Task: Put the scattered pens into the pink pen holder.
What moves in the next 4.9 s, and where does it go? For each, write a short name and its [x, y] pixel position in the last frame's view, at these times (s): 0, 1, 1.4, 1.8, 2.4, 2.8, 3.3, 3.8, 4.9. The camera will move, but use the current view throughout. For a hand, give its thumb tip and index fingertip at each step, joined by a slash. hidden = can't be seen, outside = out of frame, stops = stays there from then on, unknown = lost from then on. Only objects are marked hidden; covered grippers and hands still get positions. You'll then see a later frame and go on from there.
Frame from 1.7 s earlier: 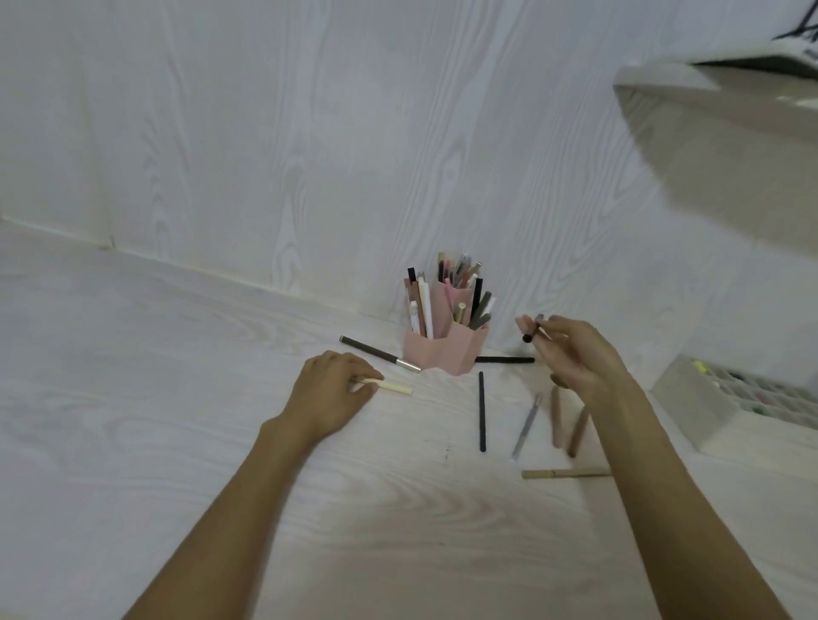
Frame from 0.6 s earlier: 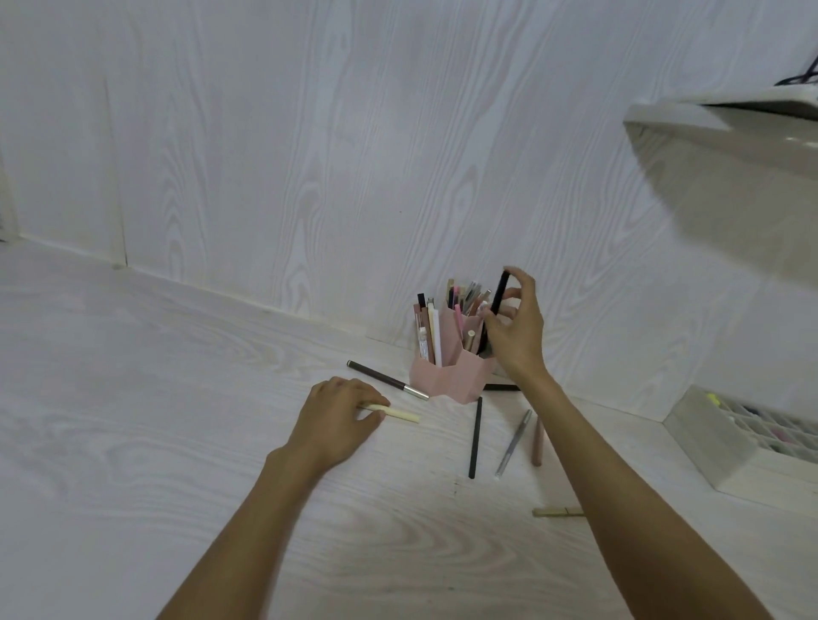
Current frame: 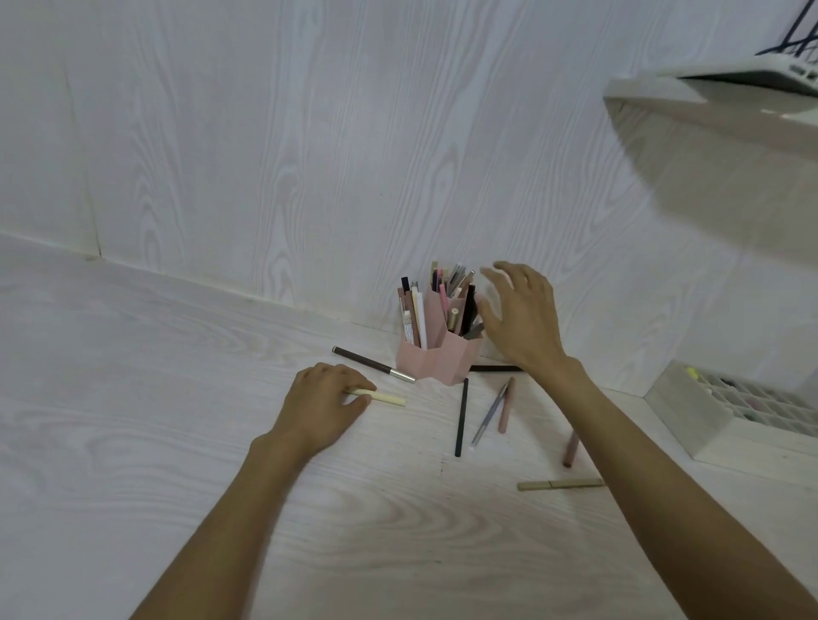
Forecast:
pale yellow pen: [378, 396] [391, 319] [428, 308] stops
dark brown pen with silver cap: [373, 364] [373, 364] [373, 364] [373, 364] [373, 364] [379, 382] [378, 384] [377, 381] [381, 388]
thin black pen: [461, 418] [461, 418] [461, 418] [461, 418] [461, 418] [470, 413] [524, 374] [508, 260] [492, 326]
left hand: [368, 390]/[376, 380] [403, 303]/[394, 302] [437, 294]/[423, 293] [434, 315]/[431, 317] [373, 373]/[377, 355] [376, 376]/[379, 367] [375, 379]/[375, 368] [375, 376]/[375, 364] [384, 383]/[383, 380]
right hand: [483, 296]/[485, 272] [464, 408]/[454, 401] [467, 404]/[456, 399] [469, 404]/[459, 400] [471, 402]/[461, 394] [471, 401]/[478, 377] [521, 367]/[513, 370] [511, 255]/[557, 205] [536, 491]/[533, 479]

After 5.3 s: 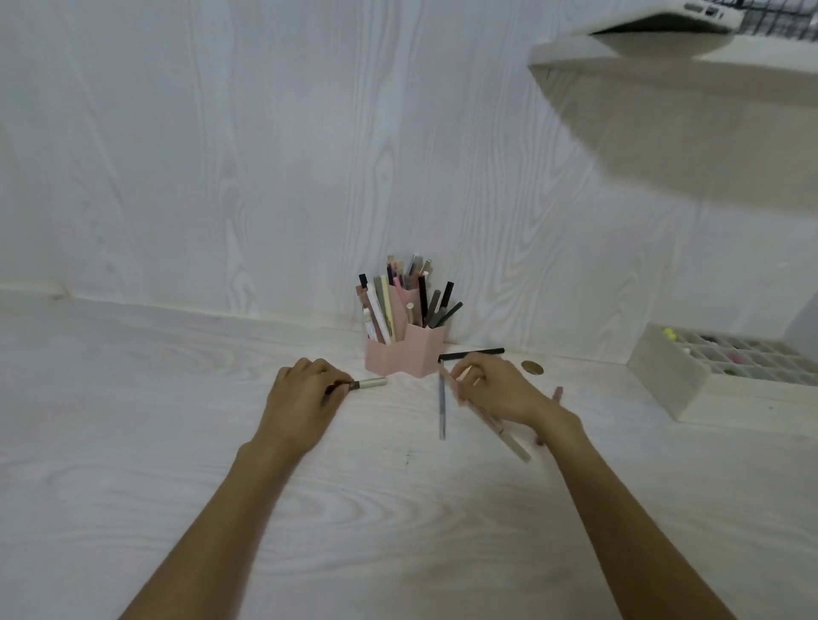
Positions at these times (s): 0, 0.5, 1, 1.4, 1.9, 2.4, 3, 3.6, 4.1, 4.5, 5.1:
dark brown pen with silver cap: [350, 386] [325, 277] [415, 230] [434, 240] hidden hidden hidden hidden hidden hidden hidden
tan gold pen: [491, 421] [447, 393] [484, 461] [482, 459] [474, 449] [488, 378] [438, 228] hidden hidden hidden hidden
slim lavender pen: [442, 403] [442, 403] [442, 403] [442, 403] [442, 403] [433, 387] [385, 384] [386, 382] [391, 393] [425, 398] [402, 198]
left hand: [346, 378]/[354, 374] [324, 272]/[295, 232] [416, 223]/[408, 190] [436, 223]/[421, 191] [420, 291]/[428, 268] [434, 417]/[428, 410] [353, 385]/[361, 383] [359, 383]/[367, 369] [365, 395]/[373, 382] [416, 385]/[412, 382] [407, 194]/[392, 142]
right hand: [455, 385]/[450, 380] [444, 392]/[440, 381] [447, 389]/[443, 378] [449, 388]/[444, 379] [455, 380]/[452, 369] [504, 346]/[508, 328] [442, 205]/[444, 178] [418, 248]/[416, 254] [484, 386]/[489, 363] [490, 387]/[482, 363] [489, 387]/[482, 376]

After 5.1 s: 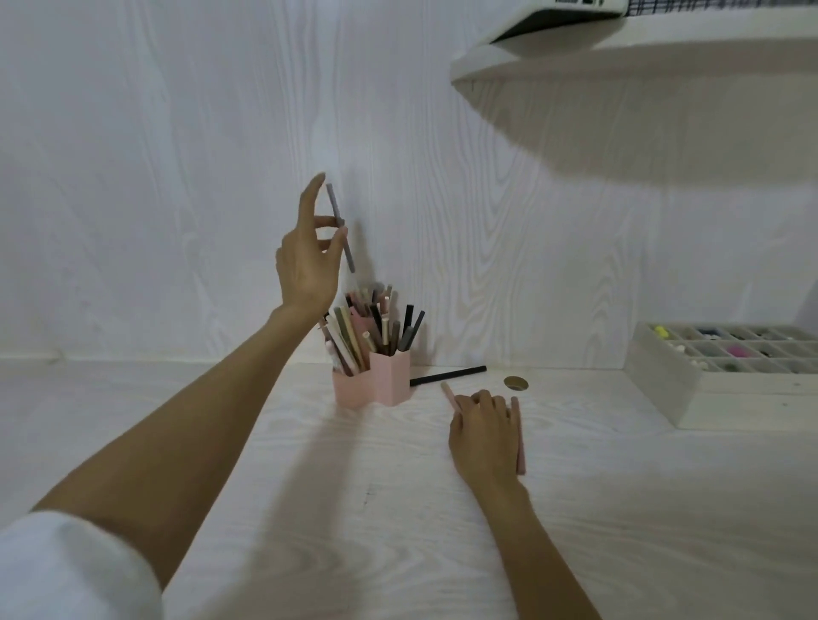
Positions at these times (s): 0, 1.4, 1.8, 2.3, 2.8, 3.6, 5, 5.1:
light pink pen: [451, 398] [420, 314] [370, 321] hidden hidden hidden hidden hidden
dusty rose marker: [518, 435] [518, 435] [518, 435] [517, 433] [517, 432] [524, 410] hidden hidden
black pen: [449, 376] [449, 376] [449, 376] [449, 376] [449, 376] [448, 374] [323, 425] [323, 424]
left hand: [342, 224]/[318, 176] [312, 426]/[309, 409] [310, 426]/[309, 409] [309, 426]/[307, 408] [311, 427]/[308, 411] [453, 402]/[459, 374] [290, 424]/[286, 426] [291, 421]/[288, 420]
right hand: [464, 409]/[459, 397] [459, 312]/[460, 308] [396, 290]/[410, 306] [374, 329]/[375, 316] [501, 408]/[526, 392] [544, 387]/[548, 376] [337, 336]/[346, 315] [343, 332]/[352, 330]

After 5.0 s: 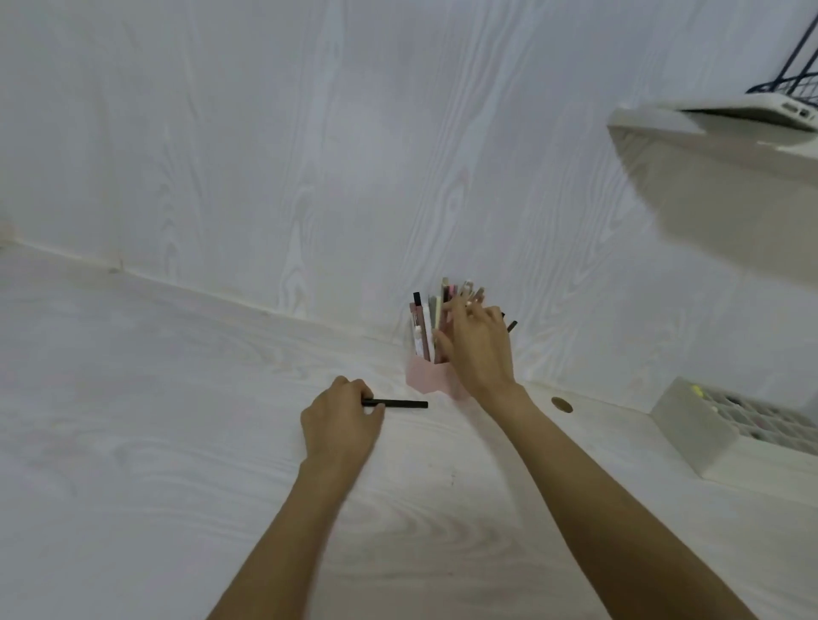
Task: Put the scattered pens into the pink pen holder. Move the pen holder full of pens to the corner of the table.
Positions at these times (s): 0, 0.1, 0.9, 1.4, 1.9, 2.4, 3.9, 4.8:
black pen: [394, 403] [393, 402] [378, 347] [505, 260] [483, 306] [478, 326] hidden hidden
pink pen holder: [437, 372] [437, 372] [437, 372] [437, 372] [437, 372] [437, 372] [443, 373] outside
left hand: [377, 396]/[369, 396] [378, 393]/[370, 391] [387, 349]/[366, 321] [519, 268]/[493, 198] [492, 318]/[482, 312] [497, 305]/[487, 301] [438, 377]/[428, 365] outside
right hand: [440, 325]/[449, 308] [446, 324]/[450, 323] [523, 427]/[526, 415] [527, 424]/[524, 412] [529, 426]/[524, 414] [529, 426]/[524, 414] [452, 370]/[476, 357] outside

